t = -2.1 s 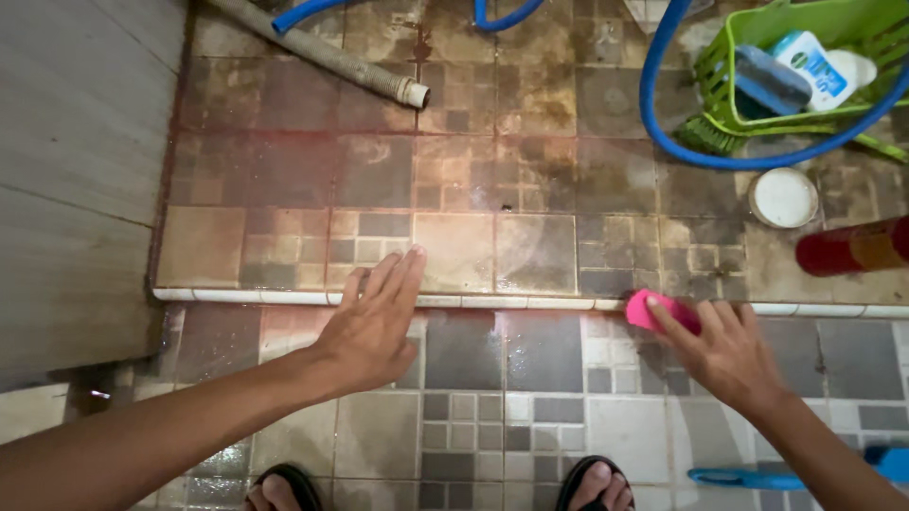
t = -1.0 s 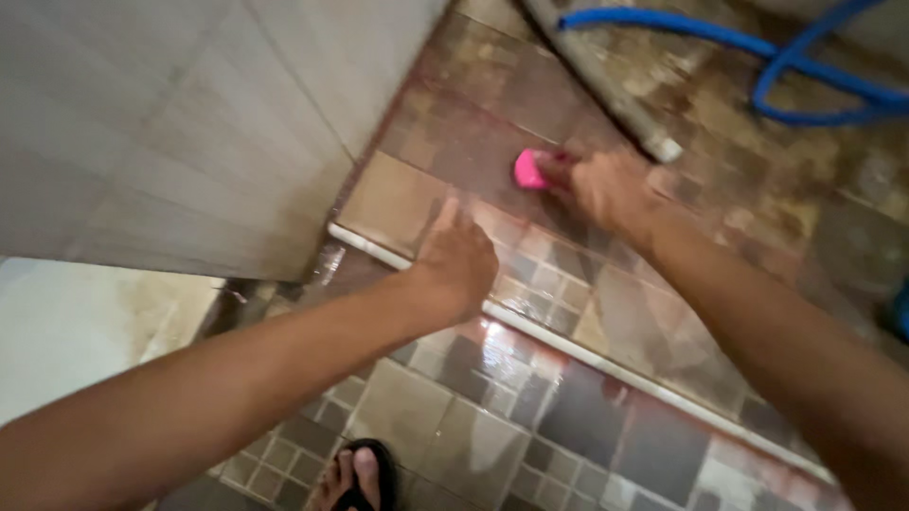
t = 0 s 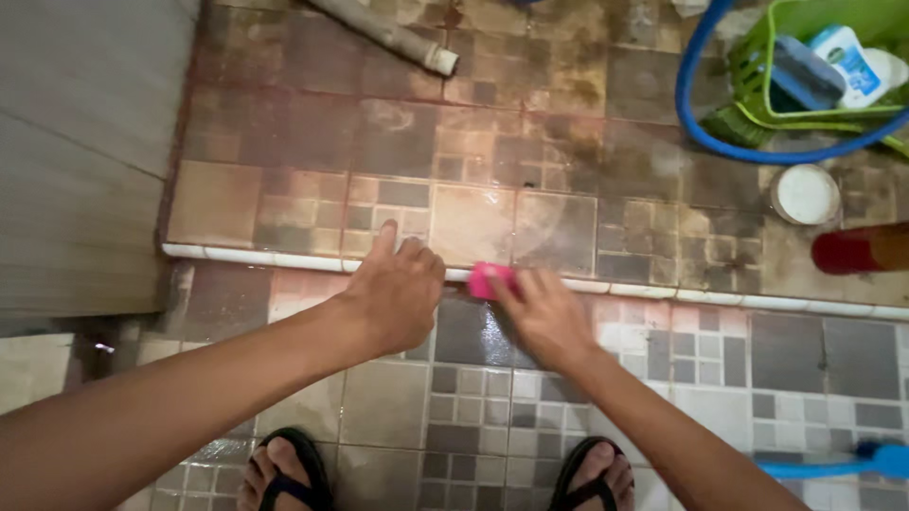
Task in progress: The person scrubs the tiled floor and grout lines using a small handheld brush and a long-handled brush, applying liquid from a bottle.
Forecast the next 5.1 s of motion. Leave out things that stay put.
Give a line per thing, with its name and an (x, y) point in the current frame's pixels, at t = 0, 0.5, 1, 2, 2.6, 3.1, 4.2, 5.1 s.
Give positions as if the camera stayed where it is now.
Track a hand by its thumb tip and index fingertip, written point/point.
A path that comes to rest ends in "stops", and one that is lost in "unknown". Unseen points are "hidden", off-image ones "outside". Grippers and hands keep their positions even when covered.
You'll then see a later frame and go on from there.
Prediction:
small pink scrub brush: (500, 282) (628, 296) (425, 275) (346, 261) (359, 259) (643, 287) (759, 300) (724, 293)
left hand: (432, 301)/(426, 272) (416, 306)/(431, 248) (376, 303)/(382, 237) (243, 302)/(241, 229) (312, 278)/(313, 219) (409, 285)/(431, 205) (609, 299)/(652, 228) (677, 314)/(734, 233)
right hand: (503, 310)/(489, 270) (649, 319)/(624, 285) (445, 302)/(420, 264) (367, 285)/(333, 248) (374, 287)/(354, 251) (656, 318)/(633, 280) (749, 329)/(756, 294) (727, 324)/(727, 286)

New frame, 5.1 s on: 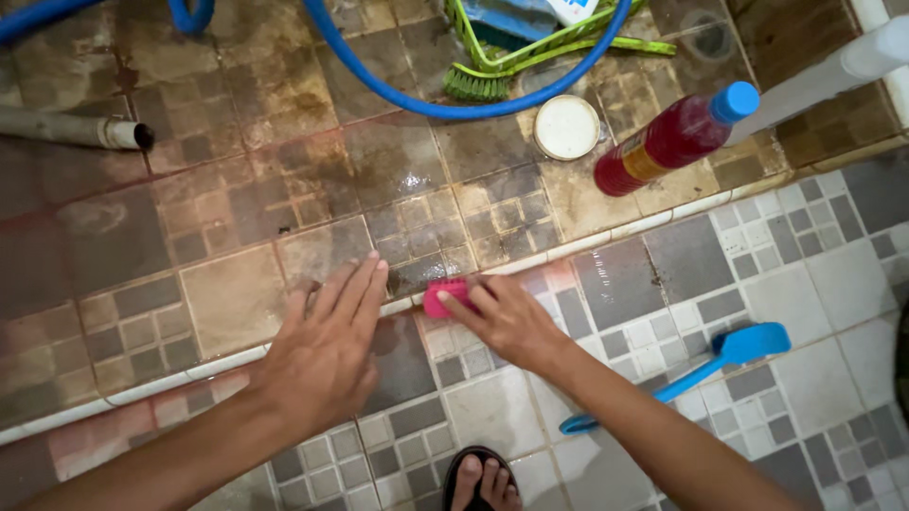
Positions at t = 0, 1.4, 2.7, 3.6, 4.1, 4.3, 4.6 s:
small pink scrub brush: (454, 297) (713, 223) (770, 202) outside outside outside (59, 363)
left hand: (365, 367)/(374, 266) (565, 297)/(582, 205) (638, 276)/(654, 189) outside outside outside outside
right hand: (477, 321)/(443, 295) (710, 212)/(726, 209) (775, 189)/(793, 191) outside outside outside (100, 383)/(54, 368)

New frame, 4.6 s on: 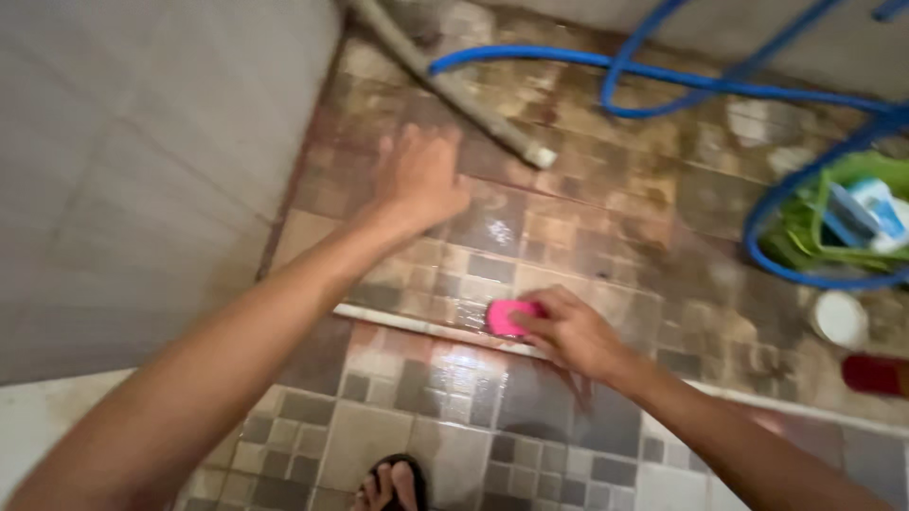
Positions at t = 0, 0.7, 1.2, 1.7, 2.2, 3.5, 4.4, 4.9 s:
small pink scrub brush: (517, 317) outside outside outside outside outside outside outside
left hand: (461, 174)/(447, 132) outside outside outside outside outside outside outside
right hand: (532, 344)/(518, 320) outside outside outside outside outside outside outside

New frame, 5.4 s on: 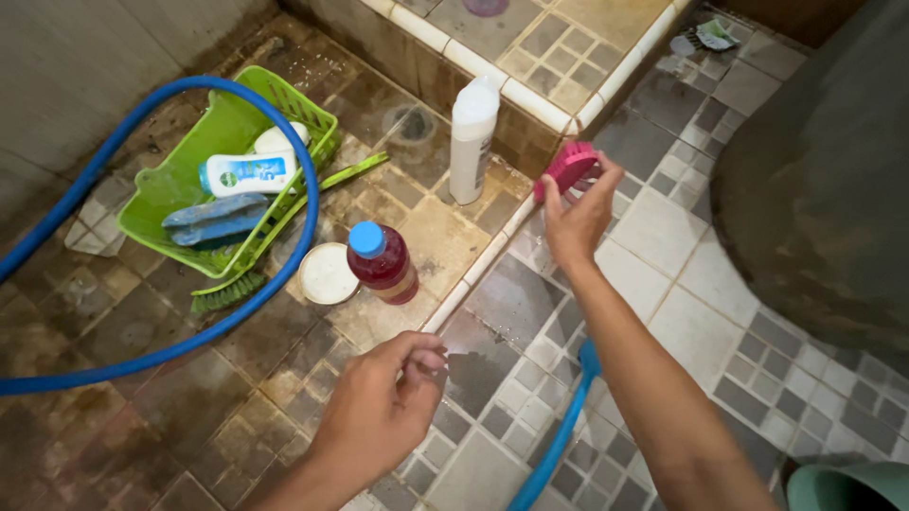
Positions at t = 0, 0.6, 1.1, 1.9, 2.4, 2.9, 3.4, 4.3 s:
small pink scrub brush: (565, 170) (578, 173) (599, 158) (593, 166) (555, 177) (562, 166) (560, 198) (549, 175)
left hand: (428, 376)/(437, 344) (427, 364)/(433, 329) (402, 355)/(409, 315) (404, 365)/(409, 325) (391, 375)/(390, 337) (379, 369)/(380, 330) stops
right hand: (544, 173)/(600, 147) (578, 170)/(611, 176) (603, 156)/(623, 161) (575, 189)/(644, 140) (561, 204)/(551, 150) (554, 190)/(573, 131) (541, 216)/(582, 167) (539, 177)/(598, 165)

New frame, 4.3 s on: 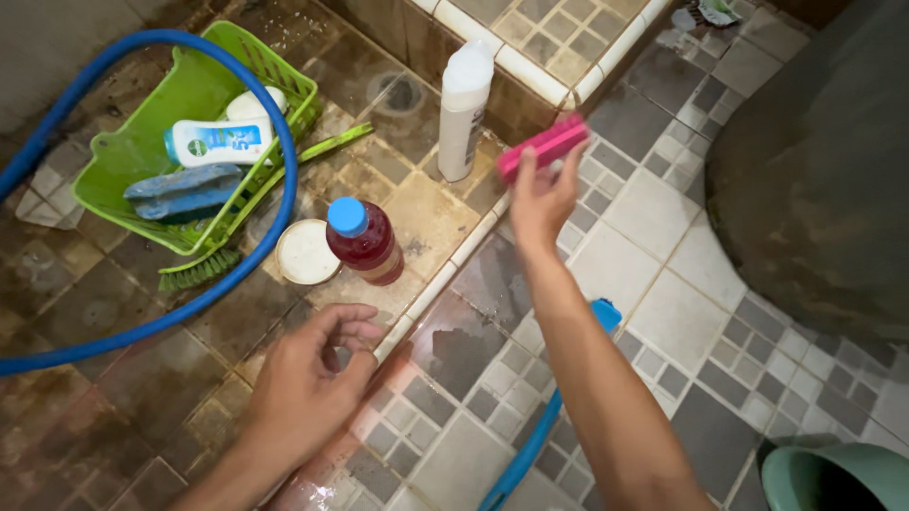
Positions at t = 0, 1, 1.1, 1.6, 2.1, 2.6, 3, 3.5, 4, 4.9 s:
small pink scrub brush: (543, 149) (556, 147) (570, 130) (567, 137) (573, 154) (561, 152) (548, 186) (550, 174) (536, 180) (515, 199)
left hand: (366, 350)/(370, 311) (408, 337)/(411, 300) (463, 301)/(458, 270) (485, 285)/(479, 247) (452, 300)/(450, 268) (455, 303)/(453, 274) (444, 310)/(442, 275) (442, 320)/(440, 282) (442, 320)/(440, 283) (426, 338)/(425, 301)
right hand: (533, 151)/(593, 140) (531, 158)/(603, 115) (539, 152)/(615, 112) (543, 149)/(617, 119) (549, 163)/(616, 129) (541, 168)/(603, 132) (556, 178)/(577, 160) (546, 165)/(561, 160) (535, 165)/(540, 159) (513, 179)/(538, 172)

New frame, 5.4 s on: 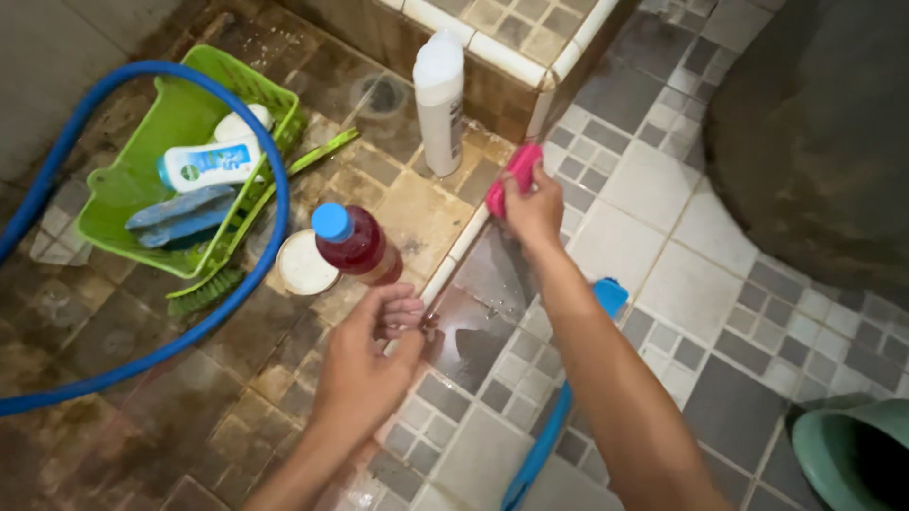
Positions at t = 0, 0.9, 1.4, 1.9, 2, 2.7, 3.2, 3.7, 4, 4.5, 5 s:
small pink scrub brush: (514, 179) (527, 167) (555, 142) (487, 183) (498, 188) (513, 182) (547, 153) (545, 134) (546, 123) (561, 125) (595, 138)
left hand: (415, 329)/(412, 289) (449, 326)/(445, 290) (430, 330)/(426, 290) (427, 335)/(424, 295) (427, 337)/(423, 295) (424, 342)/(424, 300) (427, 335)/(424, 295) (429, 333)/(425, 293) (444, 332)/(443, 291) (421, 335)/(418, 294) (405, 365)/(398, 313)
right hand: (514, 169)/(538, 163) (528, 154)/(535, 145) (560, 124)/(557, 123) (488, 185)/(507, 171) (490, 179)/(520, 160) (507, 180)/(532, 166) (539, 155)/(567, 138) (538, 135)/(570, 117) (530, 122)/(614, 92) (543, 133)/(617, 114) (568, 142)/(619, 135)

